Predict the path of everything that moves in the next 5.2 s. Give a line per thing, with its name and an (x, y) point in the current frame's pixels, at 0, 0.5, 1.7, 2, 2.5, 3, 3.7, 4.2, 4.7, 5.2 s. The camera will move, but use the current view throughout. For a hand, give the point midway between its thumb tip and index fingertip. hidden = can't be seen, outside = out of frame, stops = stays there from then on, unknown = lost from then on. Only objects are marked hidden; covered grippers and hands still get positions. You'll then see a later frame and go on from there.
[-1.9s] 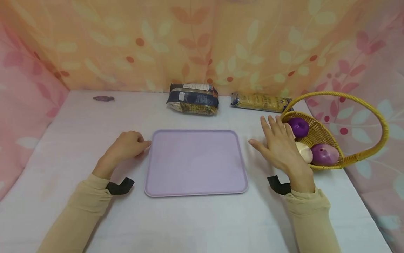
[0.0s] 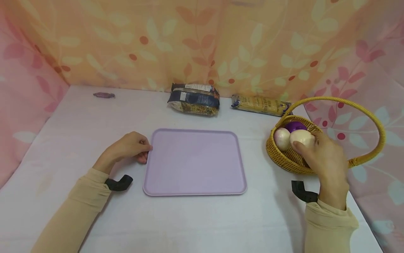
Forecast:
pale white onion: (302, 140) (231, 131) (170, 146) (170, 145) stops
white and purple onion: (282, 138) (282, 138) (282, 138) (282, 138) (282, 138) (282, 138) (283, 138) (283, 138) (282, 137) (289, 130)
right hand: (302, 138) (232, 131) (168, 147) (170, 147) (171, 146) (178, 143) (285, 130) (286, 132) (284, 135) (291, 127)

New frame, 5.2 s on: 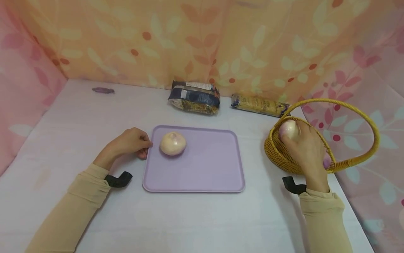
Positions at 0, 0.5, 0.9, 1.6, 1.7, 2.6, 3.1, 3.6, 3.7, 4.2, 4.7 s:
white and purple onion: (288, 131) (235, 132) (216, 137) (206, 142) (206, 142) (211, 142) (205, 145) (199, 145) stops
right hand: (290, 127) (233, 126) (212, 134) (206, 143) (206, 144) (204, 141) (206, 147) (203, 151) (203, 151) (223, 143) (297, 134)

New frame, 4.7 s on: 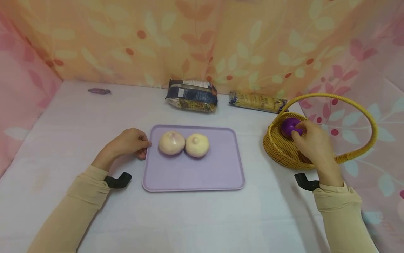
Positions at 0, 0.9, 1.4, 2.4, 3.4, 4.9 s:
white and purple onion: (314, 154) (309, 153) (300, 133) (233, 136) (223, 140) (223, 141)
right hand: (296, 130) (311, 153) (300, 130) (232, 137) (222, 141) (225, 138)

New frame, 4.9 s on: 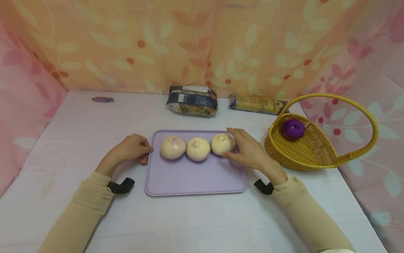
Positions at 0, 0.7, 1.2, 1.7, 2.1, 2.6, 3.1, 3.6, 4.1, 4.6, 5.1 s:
deep purple onion: (293, 129) (290, 127) (291, 129) (291, 129) (291, 131) (294, 126) (267, 128) (240, 156) (222, 171) (216, 168) (217, 168)
right hand: (225, 141) (282, 119) (292, 118) (290, 119) (289, 123) (291, 119) (264, 123) (235, 156) (216, 173) (212, 170) (212, 170)

